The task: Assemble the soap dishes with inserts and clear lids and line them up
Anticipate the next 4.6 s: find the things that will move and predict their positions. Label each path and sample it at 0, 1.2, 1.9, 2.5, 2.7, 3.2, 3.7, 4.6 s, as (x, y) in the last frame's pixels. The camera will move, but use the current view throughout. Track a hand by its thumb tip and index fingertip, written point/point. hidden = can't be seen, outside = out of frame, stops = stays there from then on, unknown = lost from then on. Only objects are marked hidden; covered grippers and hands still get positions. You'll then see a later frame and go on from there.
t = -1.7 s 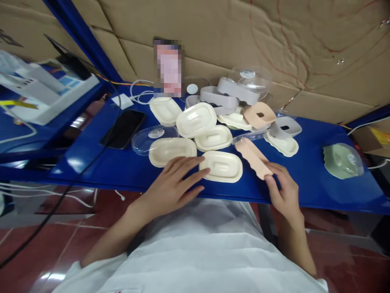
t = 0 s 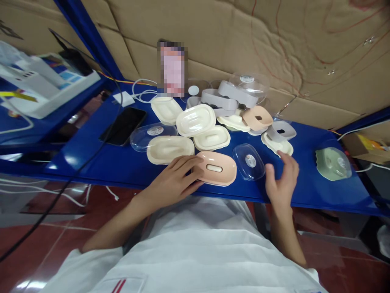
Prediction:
pink soap dish insert: (216, 168) (212, 170) (212, 170) (260, 150) (321, 126) (303, 133) stops
clear lid with sticker: (249, 161) (217, 167) (215, 167) (265, 149) (326, 123) (308, 131) stops
cream soap dish base: (278, 145) (278, 145) (278, 145) (278, 145) (278, 145) (278, 145) (234, 162) (215, 167)
gray soap dish insert: (282, 130) (282, 130) (282, 130) (282, 130) (282, 130) (282, 130) (282, 130) (248, 151)
left hand: (200, 180)/(203, 176) (201, 183)/(210, 163) (201, 182)/(209, 165) (202, 186)/(210, 163) (202, 187)/(209, 174) (202, 186)/(208, 176) (202, 186)/(212, 173) (202, 182)/(209, 168)
right hand: (265, 166)/(275, 151) (226, 189)/(219, 175) (225, 187)/(224, 165) (260, 169)/(280, 148) (307, 136)/(340, 124) (305, 141)/(309, 142) (251, 183)/(239, 171) (255, 170)/(252, 159)

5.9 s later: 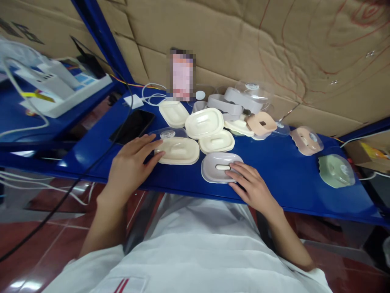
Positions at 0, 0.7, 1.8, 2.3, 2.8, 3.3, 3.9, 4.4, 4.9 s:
gray soap dish insert: (221, 167) (222, 168) (291, 150) (296, 151) stops
clear lid with sticker: (163, 136) (222, 165) (292, 148) (298, 149) stops
cream soap dish base: (177, 151) (177, 151) (176, 154) (186, 160) (199, 172) (202, 185) hidden hidden hidden
pink soap dish insert: (261, 124) (261, 124) (261, 124) (263, 128) (222, 167) (208, 166) (206, 168) stops
clear lid with sticker: (281, 129) (281, 129) (281, 129) (281, 129) (281, 129) (281, 129) (281, 129) (280, 128) (267, 138)
left hand: (162, 152)/(162, 141) (208, 182)/(215, 175) (202, 168)/(203, 163) (200, 174)/(203, 175) (210, 202)/(218, 200) (202, 189)/(210, 175) (199, 187)/(210, 180) (201, 187)/(214, 179) (198, 185)/(212, 173)
right hand: (232, 185)/(225, 174) (230, 184)/(231, 164) (278, 162)/(289, 144) (263, 143)/(264, 136) (228, 185)/(224, 177) (213, 188)/(205, 183) (216, 191)/(205, 184) (277, 128)/(278, 122) unknown

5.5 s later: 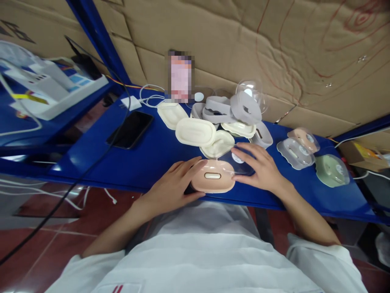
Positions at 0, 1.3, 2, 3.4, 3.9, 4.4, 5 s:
pink soap dish insert: (213, 176) (211, 177) (274, 166) (286, 158) stops
clear lid with sticker: (240, 159) (213, 173) (277, 164) (287, 156) stops
cream soap dish base: (196, 132) (196, 132) (196, 132) (196, 143) (199, 161) (210, 184) (208, 183)
gray soap dish insert: (246, 107) (246, 107) (246, 107) (223, 166) (240, 151) (215, 166) (212, 166)
left hand: (203, 193)/(206, 161) (201, 191)/(206, 175) (201, 188)/(208, 173) (192, 170)/(195, 150) (191, 176)/(198, 172) (198, 184)/(207, 175) (198, 183)/(204, 176)
right hand: (232, 177)/(231, 151) (216, 195)/(209, 171) (273, 178)/(280, 161) (224, 181)/(223, 169) (238, 164)/(237, 159) (215, 192)/(206, 177) (215, 189)/(206, 177)

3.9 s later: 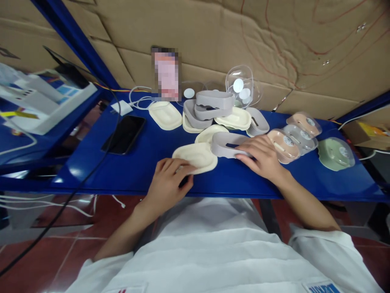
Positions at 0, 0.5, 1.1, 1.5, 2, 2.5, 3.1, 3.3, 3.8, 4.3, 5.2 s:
cream soap dish base: (195, 159) (208, 181) (206, 180) (206, 181) (210, 183) (210, 181) hidden hidden hidden hidden hidden
gray soap dish insert: (232, 145) (210, 163) (207, 163) (206, 164) (207, 167) (206, 166) (206, 169) (204, 168) (204, 169) (205, 168) (205, 164)
clear lid with sticker: (239, 84) (239, 84) (239, 84) (239, 84) (239, 84) (243, 88) (206, 164) (204, 163) (203, 165) (205, 164) (205, 161)
left hand: (190, 174)/(196, 170) (197, 182)/(205, 172) (197, 180)/(202, 173) (197, 181)/(200, 173) (199, 181)/(200, 175) (198, 181)/(201, 173) (198, 181)/(200, 161) (197, 181)/(199, 160) (197, 180)/(199, 165) (197, 181)/(202, 162) (195, 178)/(202, 162)
right hand: (235, 157)/(234, 153) (216, 188)/(205, 174) (215, 185)/(205, 174) (215, 184)/(205, 174) (243, 132)/(238, 122) (257, 87)/(256, 85) (222, 185)/(209, 170) (223, 180)/(205, 175) (218, 184)/(205, 165) (217, 184)/(209, 164) (216, 180)/(208, 158)

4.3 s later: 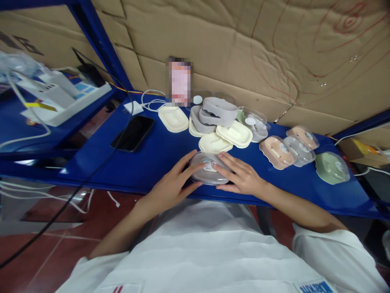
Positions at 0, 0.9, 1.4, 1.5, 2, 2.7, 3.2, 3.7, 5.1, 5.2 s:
gray soap dish insert: (209, 170) (209, 167) (298, 113) (294, 112) (277, 125) stops
clear lid with sticker: (210, 167) (210, 164) (300, 110) (296, 109) (278, 123) stops
cream soap dish base: (215, 143) (215, 143) (215, 143) (215, 143) (215, 143) (218, 143) (228, 162) (228, 163) (228, 169) (228, 169)
gray soap dish insert: (219, 111) (219, 111) (219, 111) (219, 111) (219, 111) (219, 111) (219, 111) (219, 111) (238, 151) (240, 153)
cream soap dish base: (234, 133) (234, 133) (234, 133) (234, 133) (234, 133) (234, 133) (236, 143) (237, 141) (205, 142) (205, 142)
left hand: (199, 183)/(205, 165) (198, 180)/(205, 164) (200, 185)/(206, 167) (200, 185)/(207, 169) (201, 185)/(206, 172) (217, 155)/(212, 151) (221, 171)/(219, 167) (219, 174)/(218, 167) (220, 178)/(219, 168) (218, 180)/(224, 167)
right hand: (218, 188)/(212, 167) (217, 184)/(211, 161) (291, 125)/(308, 104) (288, 121)/(305, 105) (275, 128)/(284, 119) (253, 137)/(250, 127) (237, 159)/(231, 159) (240, 155)/(234, 151) (254, 162)/(251, 158) (249, 169)/(246, 166)

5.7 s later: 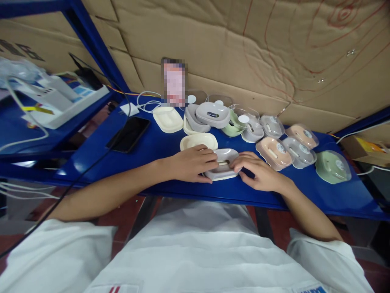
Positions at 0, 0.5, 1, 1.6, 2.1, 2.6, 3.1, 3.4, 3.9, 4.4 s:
clear lid with sticker: (246, 120) (246, 120) (246, 120) (226, 159) (226, 163) (223, 163) (224, 160) stops
left hand: (211, 182)/(215, 169) (211, 180)/(214, 173) (211, 184)/(213, 172) (212, 179)/(221, 165) (213, 180)/(220, 170) (214, 182)/(217, 172) (214, 173)/(214, 167) (214, 172)/(215, 167) stops
right hand: (241, 173)/(233, 174) (235, 178)/(225, 176) (248, 130)/(244, 126) (235, 147)/(232, 140) (227, 178)/(217, 153) (225, 178)/(214, 159) (224, 176)/(215, 153) (224, 177)/(216, 151) (224, 176)/(216, 151) (225, 176)/(217, 148)

